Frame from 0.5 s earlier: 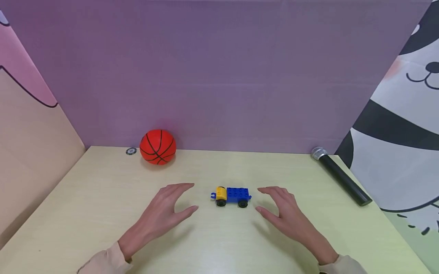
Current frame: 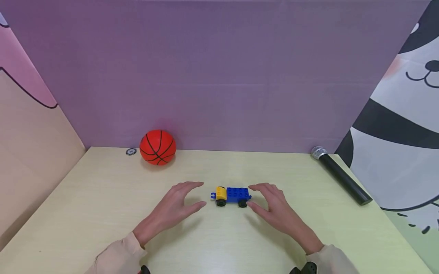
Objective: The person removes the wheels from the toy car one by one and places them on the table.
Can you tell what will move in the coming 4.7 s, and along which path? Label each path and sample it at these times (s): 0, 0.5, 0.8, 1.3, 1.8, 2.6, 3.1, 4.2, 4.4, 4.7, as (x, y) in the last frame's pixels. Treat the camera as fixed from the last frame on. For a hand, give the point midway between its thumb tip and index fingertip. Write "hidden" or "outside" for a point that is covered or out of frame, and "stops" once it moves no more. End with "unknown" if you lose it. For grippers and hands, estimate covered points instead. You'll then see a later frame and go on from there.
black toy wheel: (221, 202) (221, 202) (221, 202) (221, 202) (221, 203) (221, 202) (221, 199) (218, 201) (215, 206) (212, 212)
left hand: (213, 191) (220, 189) (221, 189) (225, 189) (228, 190) (228, 190) (228, 186) (228, 184) (230, 182) (236, 186)
right hand: (256, 193) (253, 192) (252, 192) (251, 191) (251, 191) (250, 192) (252, 190) (251, 189) (248, 192) (245, 195)

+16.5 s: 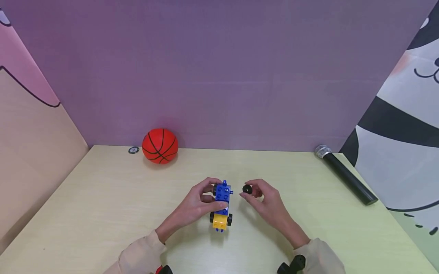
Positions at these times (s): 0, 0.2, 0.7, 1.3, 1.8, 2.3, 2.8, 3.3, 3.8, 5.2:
right hand: (252, 189) (252, 187) (255, 184) (256, 182) (254, 182) (254, 182) (255, 182) (257, 186) (247, 199) (237, 204)

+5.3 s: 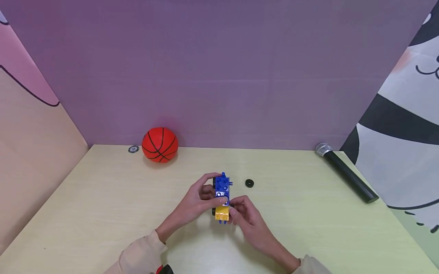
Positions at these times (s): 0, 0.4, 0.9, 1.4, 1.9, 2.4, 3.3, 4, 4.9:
right hand: (237, 203) (238, 203) (238, 206) (240, 212) (239, 210) (238, 205) (238, 210) stops

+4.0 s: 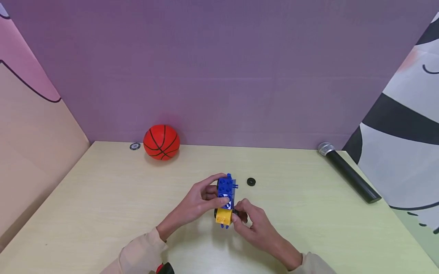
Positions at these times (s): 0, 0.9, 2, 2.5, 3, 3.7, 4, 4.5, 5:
black toy wheel: (235, 212) (234, 212) (236, 212) (236, 213) (236, 214) (237, 212) (239, 210) (243, 209) (250, 207)
right hand: (241, 211) (241, 211) (242, 212) (242, 212) (243, 214) (241, 209) (244, 207) (248, 205) (254, 206)

